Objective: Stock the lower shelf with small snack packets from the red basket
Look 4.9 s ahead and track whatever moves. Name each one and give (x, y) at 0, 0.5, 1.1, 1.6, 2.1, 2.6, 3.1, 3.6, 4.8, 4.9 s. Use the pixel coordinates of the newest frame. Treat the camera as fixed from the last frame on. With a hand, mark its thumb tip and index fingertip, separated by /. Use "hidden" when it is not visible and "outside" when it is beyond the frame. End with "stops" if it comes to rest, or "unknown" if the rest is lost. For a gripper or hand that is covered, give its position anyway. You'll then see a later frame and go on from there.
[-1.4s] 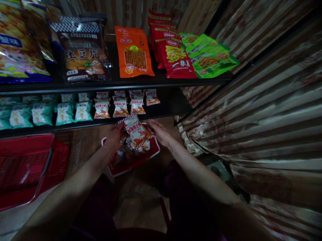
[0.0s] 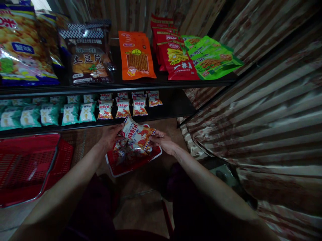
small white and orange snack packet: (138, 135) (135, 136) (136, 135) (138, 135) (136, 130) (136, 129) (133, 130) (137, 130) (139, 136) (140, 134)
right hand: (148, 138)/(148, 135) (147, 137)/(147, 136) (150, 131)/(153, 135) (151, 131)/(154, 133) (150, 134)/(151, 134) (144, 148)/(139, 150) (143, 146)/(139, 145) (146, 137)/(148, 135) (152, 130)/(155, 134) (153, 129)/(156, 133)

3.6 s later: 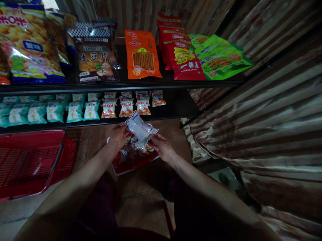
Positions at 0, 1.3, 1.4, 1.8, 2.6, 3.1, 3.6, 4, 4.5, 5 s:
right hand: (150, 136)/(151, 135) (156, 130)/(158, 134) (157, 129)/(159, 134) (156, 131)/(161, 132) (154, 146)/(144, 132) (149, 139)/(146, 131) (154, 131)/(153, 132) (150, 135)/(150, 136) (149, 138)/(151, 137) (152, 139)/(152, 137)

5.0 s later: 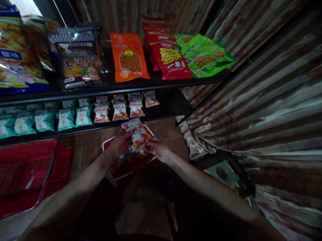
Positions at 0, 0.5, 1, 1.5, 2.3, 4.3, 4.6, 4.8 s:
small white and orange snack packet: (138, 135) (143, 136) (151, 131) (155, 105) (154, 103) (155, 105) stops
left hand: (134, 130)/(133, 128) (142, 131)/(140, 128) (151, 129)/(148, 127) (155, 109)/(150, 103) (153, 105)/(148, 100) (156, 107)/(150, 102) stops
right hand: (145, 140)/(146, 139) (151, 136)/(147, 135) (157, 133)/(155, 132) (160, 109)/(159, 109) (159, 106)/(157, 106) (161, 99)/(161, 98) stops

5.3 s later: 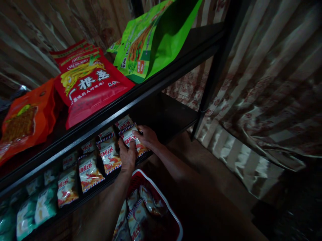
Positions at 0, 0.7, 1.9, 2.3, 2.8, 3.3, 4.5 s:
left hand: (131, 140)/(122, 137) (131, 141)/(121, 136) (131, 140)/(121, 134) (131, 140)/(121, 134) (130, 140)/(120, 135) (134, 148)/(123, 143) (135, 152)/(125, 143)
right hand: (134, 132)/(135, 130) (133, 132)/(134, 130) (128, 123)/(129, 122) (128, 122)/(128, 121) (128, 122)/(129, 119) (133, 125)/(134, 120) (133, 133)/(134, 125)

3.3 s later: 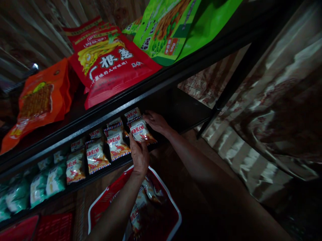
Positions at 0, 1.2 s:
right hand: (142, 116)/(144, 112) (142, 124)/(144, 116)

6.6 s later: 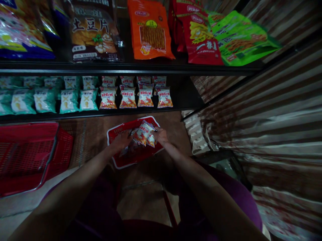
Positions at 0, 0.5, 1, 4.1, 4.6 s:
small white and orange snack packet: (145, 133) (142, 138) (142, 137) (149, 133) (153, 132)
right hand: (153, 131)/(152, 130) (150, 138)/(149, 137) (148, 134)/(148, 135) (150, 129)/(151, 126) (154, 127)/(156, 125)

